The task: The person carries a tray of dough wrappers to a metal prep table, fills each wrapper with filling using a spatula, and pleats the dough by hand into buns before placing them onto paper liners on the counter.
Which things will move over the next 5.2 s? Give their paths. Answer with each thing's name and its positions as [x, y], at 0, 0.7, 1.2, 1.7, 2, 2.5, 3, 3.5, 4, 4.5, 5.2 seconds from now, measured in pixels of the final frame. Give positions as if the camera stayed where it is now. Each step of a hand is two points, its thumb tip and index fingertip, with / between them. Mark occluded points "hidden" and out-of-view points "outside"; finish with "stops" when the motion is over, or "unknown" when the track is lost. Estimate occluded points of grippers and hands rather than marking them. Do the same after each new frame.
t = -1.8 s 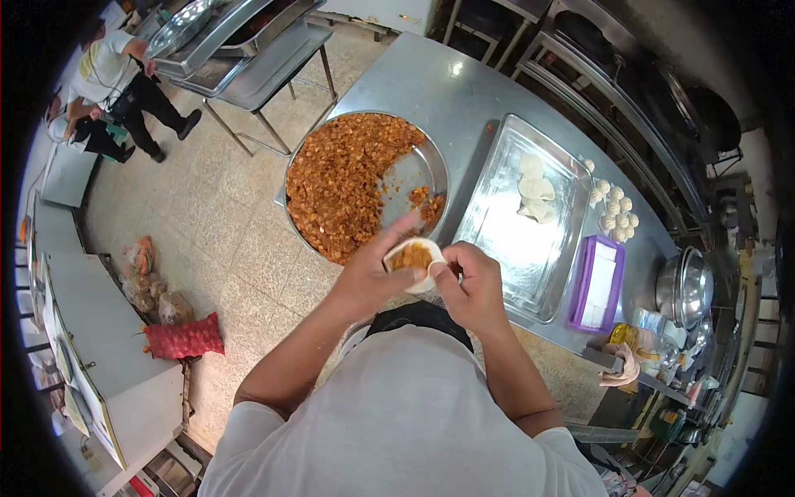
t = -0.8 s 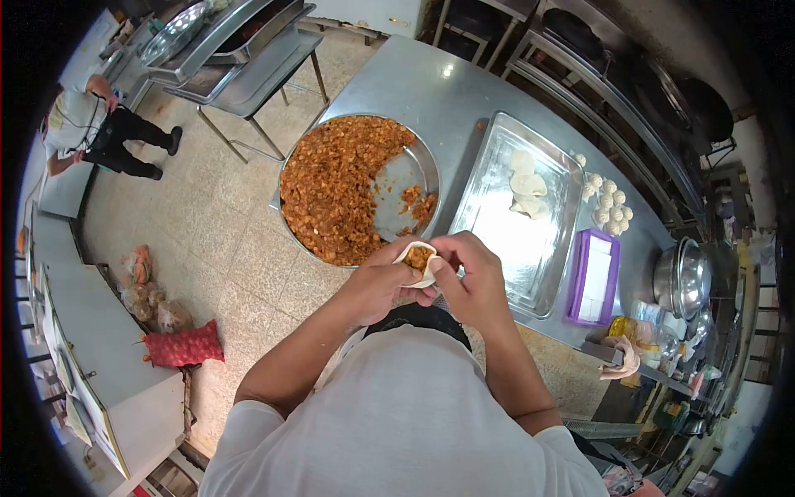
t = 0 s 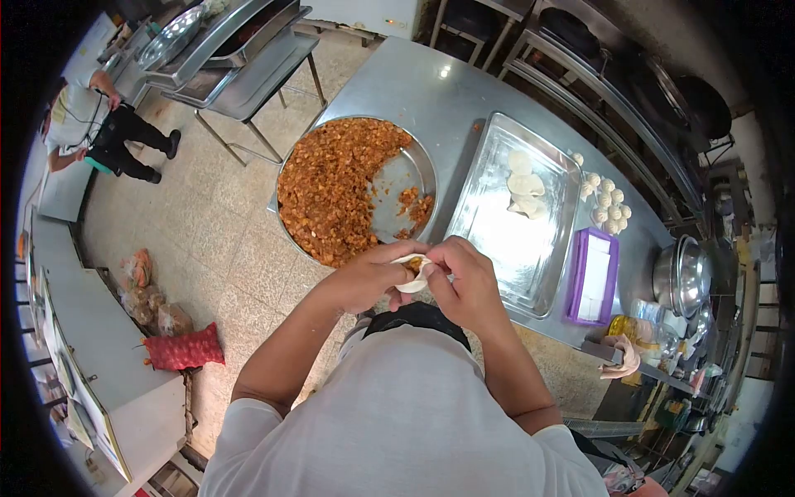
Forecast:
white dough wrapper pleated into a bun: [412, 271] [413, 270] [414, 274] [421, 273] [429, 281] [534, 307] [559, 333] [520, 290] [577, 286] [608, 333] [617, 334]
left hand: [415, 267]/[431, 259] [392, 224]/[421, 262] [404, 225]/[423, 256] [412, 240]/[425, 258] [420, 230]/[431, 270] [499, 241]/[502, 283] [540, 277]/[532, 313] [480, 236]/[489, 268] [537, 275]/[533, 275] [601, 295]/[604, 289] [584, 299]/[588, 290]
right hand: [435, 265]/[436, 258] [428, 269]/[431, 260] [430, 270]/[431, 262] [434, 268]/[435, 263] [436, 274]/[438, 267] [502, 312]/[513, 294] [534, 332]/[550, 322] [491, 296]/[501, 282] [553, 288]/[551, 270] [592, 333]/[590, 324] [601, 335]/[600, 328]

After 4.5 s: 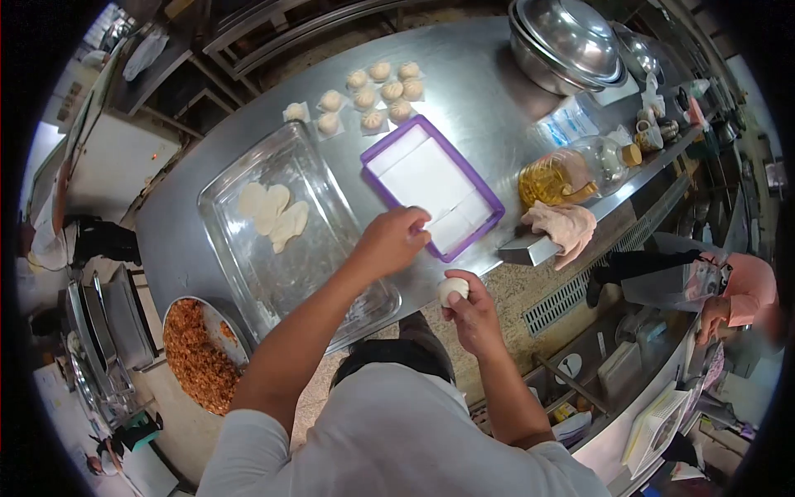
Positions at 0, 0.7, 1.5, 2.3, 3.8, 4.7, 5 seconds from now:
white dough wrapper pleated into a bun: [453, 292] [478, 272] [491, 275] [367, 269] [310, 171] stops
white dough wrapper pleated into a bun: [252, 199] [252, 199] [252, 199] [252, 199] [266, 325] [237, 396] [238, 395]
white square paper liner: [437, 231] [437, 231] [448, 216] [357, 270] hidden hidden hidden
left hand: [426, 228]/[427, 213] [443, 219]/[440, 203] [445, 209]/[444, 193] [346, 278]/[341, 251] [204, 364]/[210, 346] [200, 437]/[199, 425] [205, 430]/[203, 422]
right hand: [449, 290]/[448, 271] [475, 271]/[474, 252] [487, 274]/[490, 255] [364, 278]/[353, 252] [238, 358]/[232, 347] [236, 372]/[242, 366] [254, 371]/[255, 367]

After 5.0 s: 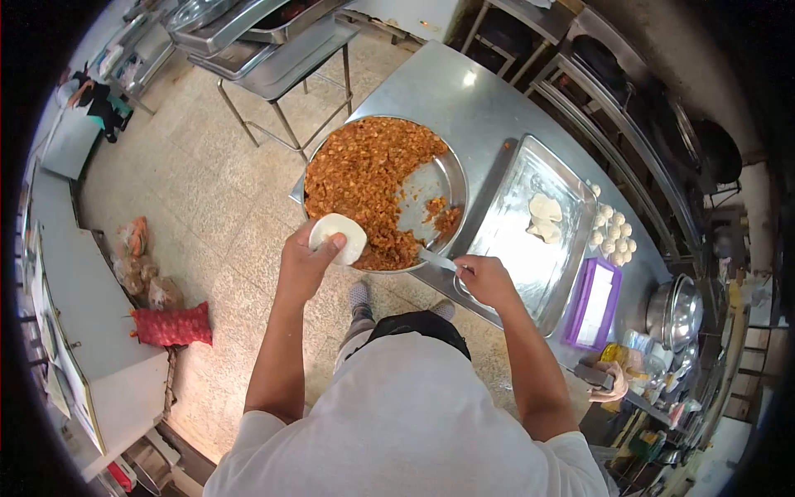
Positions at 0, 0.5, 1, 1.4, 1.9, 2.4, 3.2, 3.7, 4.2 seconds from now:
white dough wrapper pleated into a bun: [338, 239] [347, 230] [382, 222] [380, 221] [367, 214] [356, 213] [361, 222] [374, 220] [385, 228]
flat metal spatula: [440, 261] [435, 258] [426, 240] [430, 239] [423, 238] [414, 237] [432, 244] [441, 243] [442, 253]
left hand: [341, 233]/[339, 222] [349, 221]/[351, 220] [365, 202]/[382, 194] [368, 198]/[392, 190] [367, 209]/[377, 183] [360, 205]/[367, 186] [349, 206]/[361, 195] [365, 206]/[380, 194] [389, 217]/[402, 200]
right hand: [462, 267]/[457, 264] [456, 270]/[454, 262] [460, 270]/[452, 252] [475, 279]/[467, 259] [463, 276]/[453, 255] [459, 277]/[450, 254] [467, 272]/[459, 258] [477, 274]/[473, 260] [460, 277]/[458, 261]

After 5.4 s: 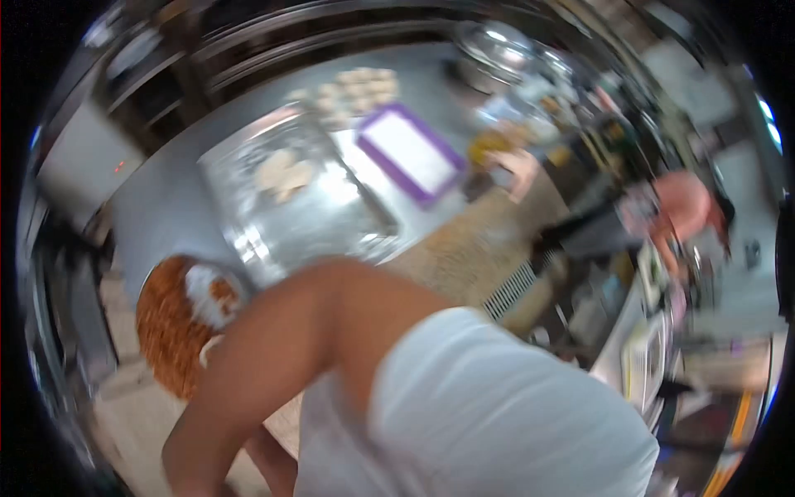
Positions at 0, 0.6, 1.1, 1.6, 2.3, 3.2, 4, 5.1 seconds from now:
white dough wrapper pleated into a bun: [211, 352] [180, 366] [204, 362] [215, 369] [226, 371] [219, 362] [220, 363] [226, 363]
left hand: [231, 352]/[222, 339] [189, 391]/[177, 377] [200, 367]/[189, 344] [217, 368]/[202, 348] [230, 369]/[211, 333] [219, 357]/[216, 341] [223, 360]/[225, 339] [193, 352]/[226, 344]
right hand: [226, 458]/[212, 453] [178, 450]/[166, 447] [221, 353]/[224, 350] [222, 353]/[221, 347] [225, 351]/[223, 344] [218, 347]/[220, 343] [217, 351]/[211, 347] [223, 353]/[219, 349]

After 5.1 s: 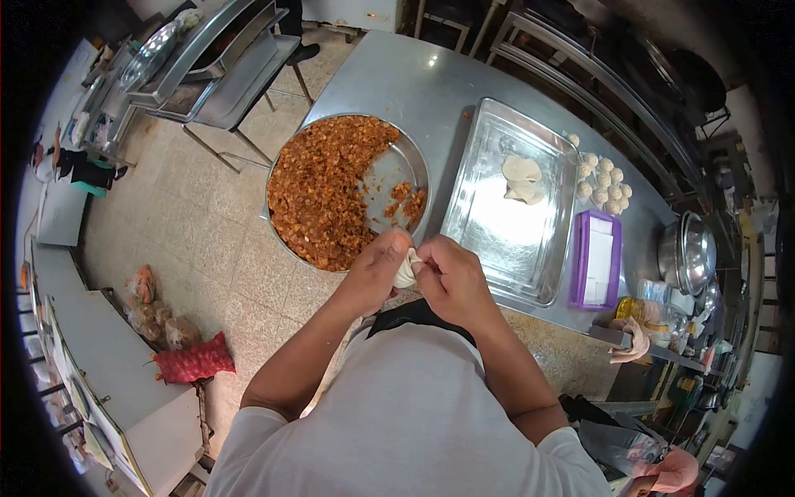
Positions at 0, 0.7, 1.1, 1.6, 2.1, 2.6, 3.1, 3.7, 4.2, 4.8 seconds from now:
white dough wrapper pleated into a bun: [406, 268] [402, 265] [396, 268] [394, 269] [434, 266] [532, 273] [589, 318] [591, 334] [596, 286] [595, 214]
white square paper liner: hidden hidden hidden hidden hidden hidden [613, 292] [601, 284] [606, 271] [602, 215]
left hand: [391, 229]/[412, 252] [391, 228]/[410, 248] [380, 225]/[405, 252] [369, 220]/[406, 253] [425, 215]/[453, 248] [548, 228]/[554, 255] [607, 301]/[601, 289] [596, 285]/[595, 273] [597, 275]/[597, 258] [564, 252]/[548, 237]
right hand: [418, 261]/[421, 255] [416, 261]/[419, 257] [412, 262]/[413, 257] [411, 274]/[411, 263] [462, 277]/[471, 267] [547, 286]/[565, 266] [606, 316]/[603, 305] [606, 331]/[604, 322] [605, 287]/[617, 274] [600, 214]/[605, 203]

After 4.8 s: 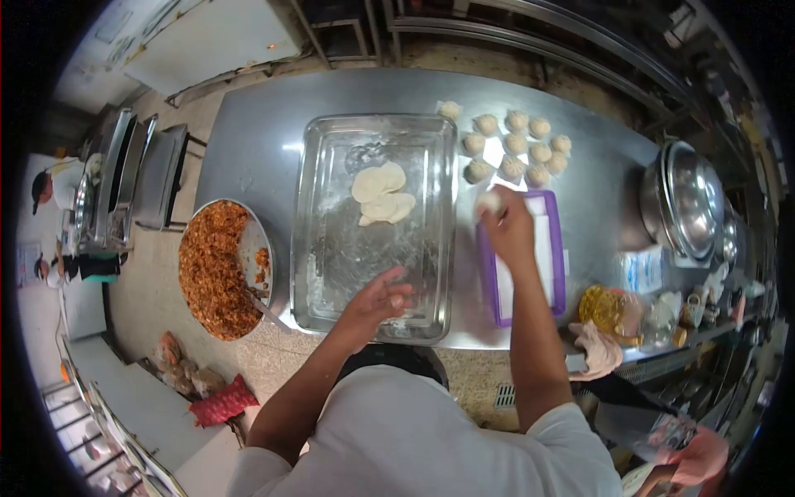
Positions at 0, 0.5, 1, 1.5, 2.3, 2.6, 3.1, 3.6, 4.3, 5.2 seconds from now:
white dough wrapper pleated into a bun: [489, 204] [445, 104] [440, 115] stops
round white dough wrapper: [378, 181] [378, 181] [367, 185] [267, 271] [186, 346] [197, 353] [190, 344] [191, 328] [196, 323] [190, 333]
flat metal spatula: [267, 312] [267, 312] [267, 312] [267, 312] [261, 288] [268, 309] [283, 310] [254, 304] [236, 319] [229, 326]
left hand: [400, 294]/[399, 268] [346, 318]/[352, 303] [333, 322]/[340, 300] [228, 289]/[254, 278] [190, 348]/[189, 342] [186, 348]/[197, 340] [182, 341]/[189, 331] [178, 322]/[187, 310] [187, 317]/[188, 304] [181, 327]/[183, 313]
right hand: [484, 208]/[493, 187] [432, 98]/[443, 90] [370, 183]/[379, 168] [271, 252]/[266, 243] [245, 282]/[253, 275] [257, 319]/[263, 315] [274, 320]/[276, 312] [250, 330]/[243, 318] [240, 339]/[225, 331] [236, 354]/[219, 345]

